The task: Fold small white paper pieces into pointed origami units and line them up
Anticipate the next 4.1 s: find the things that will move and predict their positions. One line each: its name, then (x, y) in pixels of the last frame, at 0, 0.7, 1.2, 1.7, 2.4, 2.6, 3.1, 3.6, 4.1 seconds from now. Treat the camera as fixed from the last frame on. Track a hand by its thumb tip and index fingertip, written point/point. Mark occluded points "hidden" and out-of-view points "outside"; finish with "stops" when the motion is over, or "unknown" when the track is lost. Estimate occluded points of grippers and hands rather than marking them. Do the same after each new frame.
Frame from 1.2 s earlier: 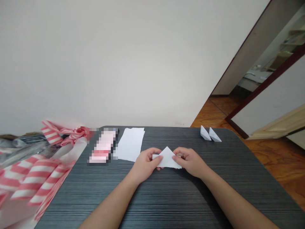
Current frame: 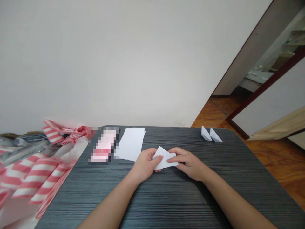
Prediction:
folded white paper piece: (164, 160) (163, 153) (166, 150) (166, 151) (164, 153) stops
left hand: (164, 156)/(165, 158) (167, 163)/(163, 145) (163, 157)/(165, 160) (162, 154)/(162, 153) (163, 156)/(163, 157) (163, 156)/(163, 157) (166, 161)/(166, 158) (164, 158)/(164, 160) (164, 158)/(165, 161)
right hand: (175, 164)/(166, 162) (175, 155)/(174, 163) (175, 155)/(175, 162) (175, 155)/(172, 156) (172, 157)/(171, 157) (172, 156)/(171, 149) (171, 158)/(168, 155) (171, 157)/(172, 164) (172, 157)/(171, 165)

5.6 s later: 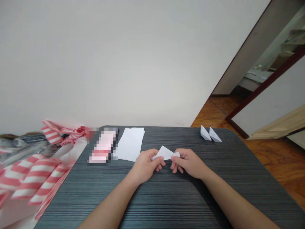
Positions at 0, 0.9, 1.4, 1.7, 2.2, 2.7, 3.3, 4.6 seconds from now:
folded white paper piece: (165, 153) (168, 151) (167, 153) (165, 163) (166, 161) (166, 161) (162, 156) (163, 158)
left hand: (164, 157)/(164, 161) (160, 152)/(161, 158) (160, 153)/(160, 157) (162, 157)/(163, 156) (167, 163)/(164, 158) (168, 165)/(172, 163) (164, 158)/(167, 160) (165, 159)/(167, 158)
right hand: (172, 158)/(173, 163) (174, 154)/(175, 159) (176, 153)/(176, 159) (174, 157)/(177, 166) (174, 153)/(174, 161) (173, 155)/(171, 161) (175, 157)/(170, 152) (172, 157)/(171, 161)

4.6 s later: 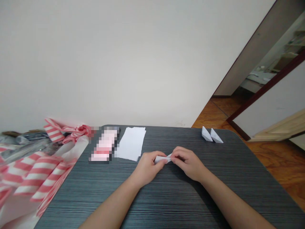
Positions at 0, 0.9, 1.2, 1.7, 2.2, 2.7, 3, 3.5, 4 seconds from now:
folded white paper piece: (163, 159) (162, 166) (162, 168) (160, 169) (163, 167) (161, 169) (161, 169) (162, 166) (169, 155)
left hand: (166, 159)/(168, 159) (169, 161)/(170, 165) (167, 160)/(168, 166) (166, 160)/(168, 165) (168, 161)/(170, 167) (167, 161)/(170, 167) (168, 161)/(170, 168) (165, 159)/(169, 153) (163, 157)/(163, 164)
right hand: (173, 158)/(171, 162) (172, 160)/(173, 167) (172, 161)/(169, 162) (174, 160)/(169, 164) (174, 160)/(169, 162) (171, 162)/(171, 169) (171, 162)/(171, 168) (172, 157)/(173, 163) (175, 153)/(172, 160)

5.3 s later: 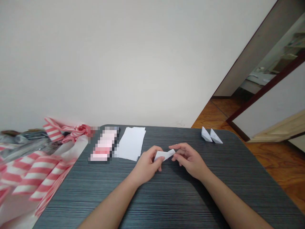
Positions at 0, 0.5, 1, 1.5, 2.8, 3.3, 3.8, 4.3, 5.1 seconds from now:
folded white paper piece: (164, 155) (164, 157) (163, 156) (163, 155) (162, 160) (162, 162) (161, 165) stops
left hand: (163, 157)/(164, 155) (164, 157)/(166, 157) (164, 157)/(166, 160) (165, 156)/(168, 159) (166, 159)/(167, 160) (165, 159)/(168, 164) (166, 158)/(168, 163) (167, 160)/(168, 165) (167, 160)/(168, 165)
right hand: (175, 156)/(173, 149) (174, 157)/(171, 157) (175, 156)/(172, 153) (174, 158)/(168, 154) (171, 159)/(173, 164) (171, 160)/(168, 162) (173, 160)/(168, 164) (171, 162)/(167, 162) (170, 161)/(169, 168)

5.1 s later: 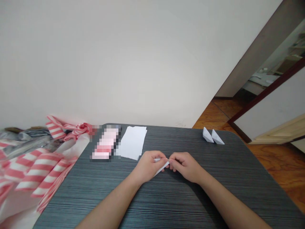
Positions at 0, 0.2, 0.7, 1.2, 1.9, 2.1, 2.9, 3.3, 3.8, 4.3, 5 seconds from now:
folded white paper piece: (161, 167) (161, 167) (164, 158) (166, 161) (165, 160) (167, 160) (169, 160) (170, 157) (172, 156) (171, 155) (168, 153)
left hand: (168, 160)/(169, 165) (167, 159)/(169, 165) (165, 154)/(166, 156) (168, 157)/(166, 156) (166, 155)/(165, 155) (168, 156)/(165, 155) (172, 166)/(169, 160) (170, 163)/(167, 158) (171, 165)/(170, 160) (171, 164)/(170, 159) (164, 151)/(164, 147)
right hand: (171, 161)/(170, 168) (170, 162)/(169, 167) (174, 155)/(176, 161) (173, 156)/(175, 161) (174, 154)/(173, 163) (172, 159)/(172, 163) (171, 161)/(171, 160) (172, 160)/(170, 154) (173, 160)/(169, 152) (171, 159)/(169, 153) (174, 160)/(167, 150)

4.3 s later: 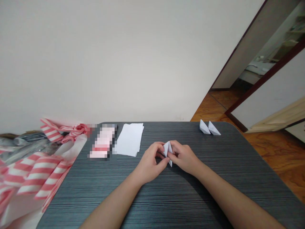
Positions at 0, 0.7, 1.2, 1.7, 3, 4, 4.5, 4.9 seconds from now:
folded white paper piece: (168, 151) (165, 148) (163, 150) (163, 151) (169, 160) (165, 152) (165, 157) (164, 158)
left hand: (168, 159)/(166, 154) (160, 147)/(161, 143) (165, 153)/(163, 151) (165, 154)/(165, 152) (168, 161)/(167, 166) (162, 149)/(165, 158) (165, 151)/(165, 157) (165, 152)/(166, 159)
right hand: (169, 154)/(166, 149) (171, 155)/(164, 146) (170, 153)/(171, 159) (171, 152)/(174, 160) (171, 151)/(172, 157) (172, 151)/(176, 158) (172, 157)/(169, 156) (171, 161)/(167, 159)

